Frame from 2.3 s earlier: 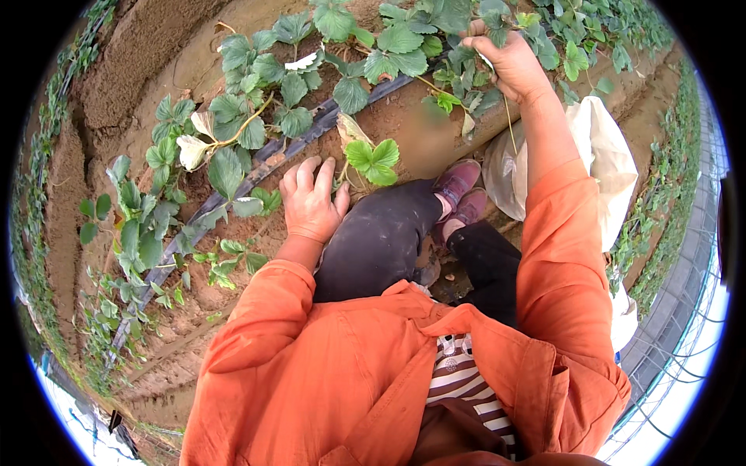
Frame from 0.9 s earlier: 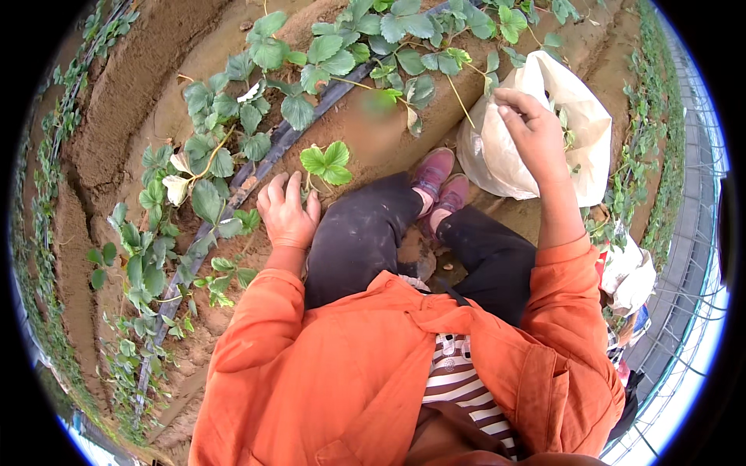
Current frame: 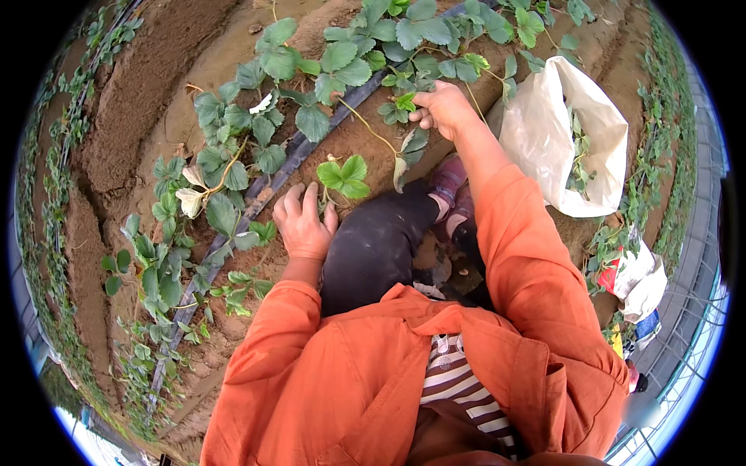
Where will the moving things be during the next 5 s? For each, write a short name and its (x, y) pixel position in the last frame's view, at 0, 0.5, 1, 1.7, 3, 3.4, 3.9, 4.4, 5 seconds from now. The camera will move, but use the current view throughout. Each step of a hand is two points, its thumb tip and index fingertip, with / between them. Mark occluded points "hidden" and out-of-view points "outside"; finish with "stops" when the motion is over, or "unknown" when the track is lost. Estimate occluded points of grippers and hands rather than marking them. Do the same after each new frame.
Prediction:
large bunch of green strawberry leaves: (436, 70) (447, 61) (460, 71) (444, 57) (463, 52) (486, 32) (456, 29) (436, 30) (444, 31)
left hand: (327, 205)/(314, 185) (326, 208)/(314, 186) (326, 207)/(312, 187) (321, 209)/(308, 191) (435, 111)/(455, 84) (458, 82)/(470, 56) (454, 95)/(469, 77) (454, 94)/(465, 66) (458, 97)/(473, 77)
right hand: (414, 97)/(411, 92) (448, 69)/(444, 64) (479, 80)/(484, 75) (434, 64)/(435, 71) (463, 61)/(456, 63) (483, 39)/(477, 39) (451, 42)/(447, 41) (439, 44)/(438, 41) (446, 41)/(445, 39)

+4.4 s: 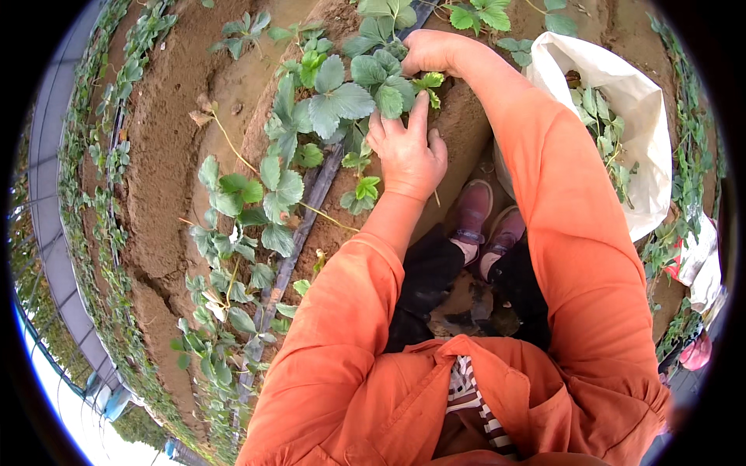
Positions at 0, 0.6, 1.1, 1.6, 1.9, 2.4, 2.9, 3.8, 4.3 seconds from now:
large bunch of green strawberry leaves: (389, 58) (397, 56) (380, 65) (445, 27) (434, 25) (431, 28) (424, 32) (417, 37) (391, 46)
left hand: (431, 136)/(428, 98) (436, 140)/(444, 109) (439, 145)/(451, 124) (395, 102)/(390, 97) (401, 93)/(392, 89) (380, 92)/(377, 84) (372, 74)/(371, 74) (346, 37)/(340, 32) (389, 90)/(375, 73)
right hand: (397, 75)/(396, 71) (403, 69)/(401, 66) (398, 71)/(393, 58) (432, 46)/(433, 43) (428, 49)/(429, 49) (424, 50)/(426, 46) (421, 52)/(421, 49) (415, 61)/(415, 50) (405, 73)/(406, 64)

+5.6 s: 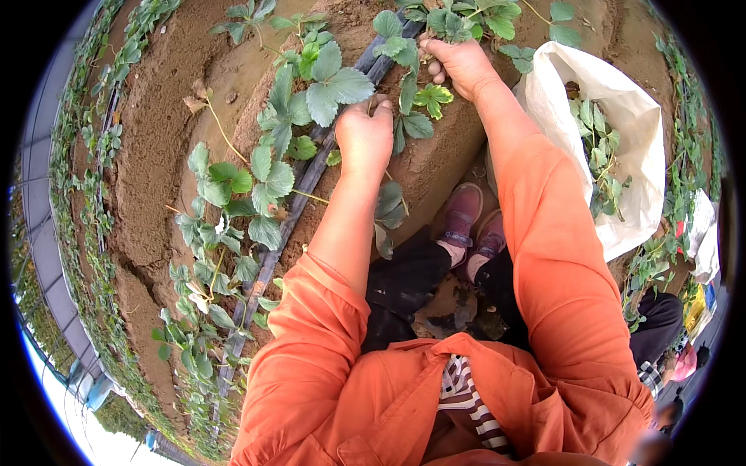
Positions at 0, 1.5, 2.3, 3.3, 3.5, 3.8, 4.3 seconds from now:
large bunch of green strawberry leaves: (445, 24) (411, 28) (699, 126) hidden hidden hidden hidden
left hand: (384, 101)/(380, 99) (365, 113)/(360, 111) (358, 112)/(351, 108) (531, 155)/(535, 122) (447, 212)/(455, 189) (433, 225)/(439, 204) (409, 221)/(414, 205)
right hand: (422, 42)/(420, 42) (421, 84)/(425, 78) (641, 96)/(635, 89) (574, 337)/(579, 328) (578, 314)/(598, 304) (579, 313)/(583, 303) (593, 306)/(592, 304)

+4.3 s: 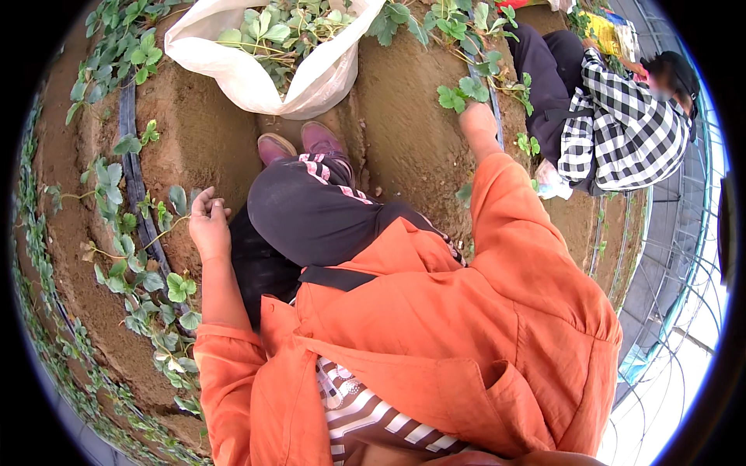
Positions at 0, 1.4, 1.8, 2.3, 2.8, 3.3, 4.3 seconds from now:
handful of green strawberry leaves: (473, 89) (468, 80) (489, 98) (479, 112) (466, 103) (511, 67) (329, 28)
right hand: (466, 111)/(467, 110) (459, 94)/(461, 92) (470, 98)/(472, 96) (467, 117)/(468, 115) (466, 106)/(464, 105) (490, 64)/(488, 62) (477, 124)/(468, 117)

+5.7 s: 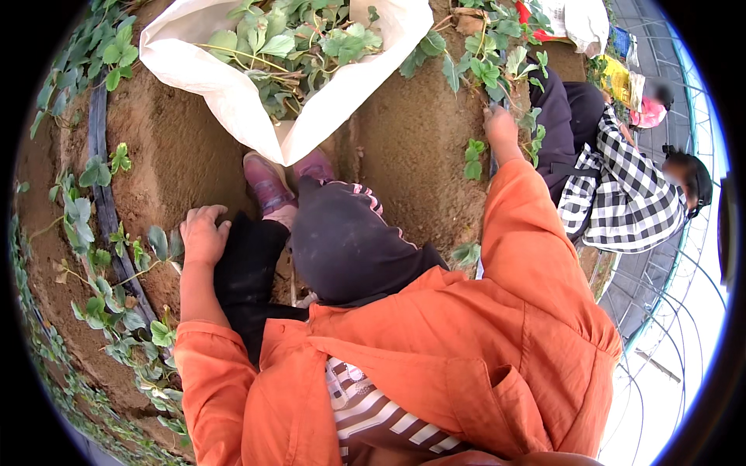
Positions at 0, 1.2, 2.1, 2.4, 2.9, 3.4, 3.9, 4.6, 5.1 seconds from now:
bunch of yellowed strawberry stems and leaves: (483, 70) (479, 69) (476, 67) (499, 20) (283, 76) stops
bunch of green and brown strawberry leaves: hidden hidden hidden hidden (519, 63) (519, 63) (524, 82) (520, 53) (529, 80)
right hand: (484, 108)/(488, 110) (469, 92)/(474, 81) (475, 106)/(477, 102) outside (447, 70)/(444, 61) (484, 80)/(481, 82) (487, 89)/(485, 87) (473, 76)/(474, 72) (494, 80)/(492, 78)

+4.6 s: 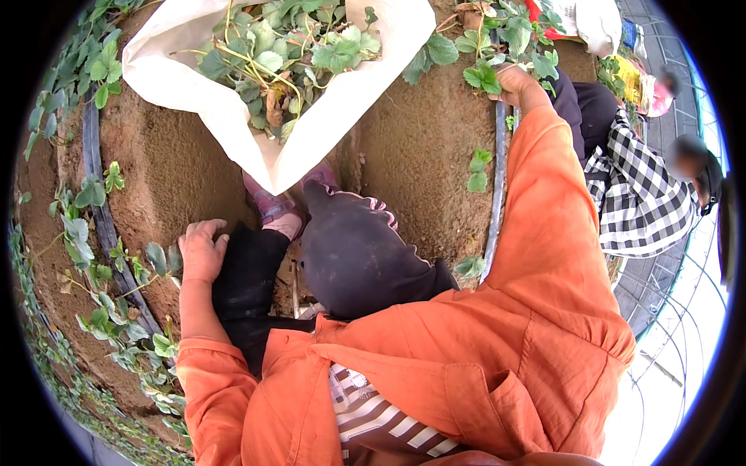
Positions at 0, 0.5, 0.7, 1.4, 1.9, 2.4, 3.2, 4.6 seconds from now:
bunch of green and brown strawberry leaves: (525, 49) (535, 78) (538, 86) (538, 87) (538, 85) (534, 95) (531, 104) (532, 82)
right hand: (476, 74)/(476, 71) (499, 77)/(496, 76) (504, 81)/(502, 78) (492, 86)/(492, 88) (485, 82)/(483, 86) (490, 85)/(488, 90) (486, 101)/(489, 99) (496, 84)/(495, 84)

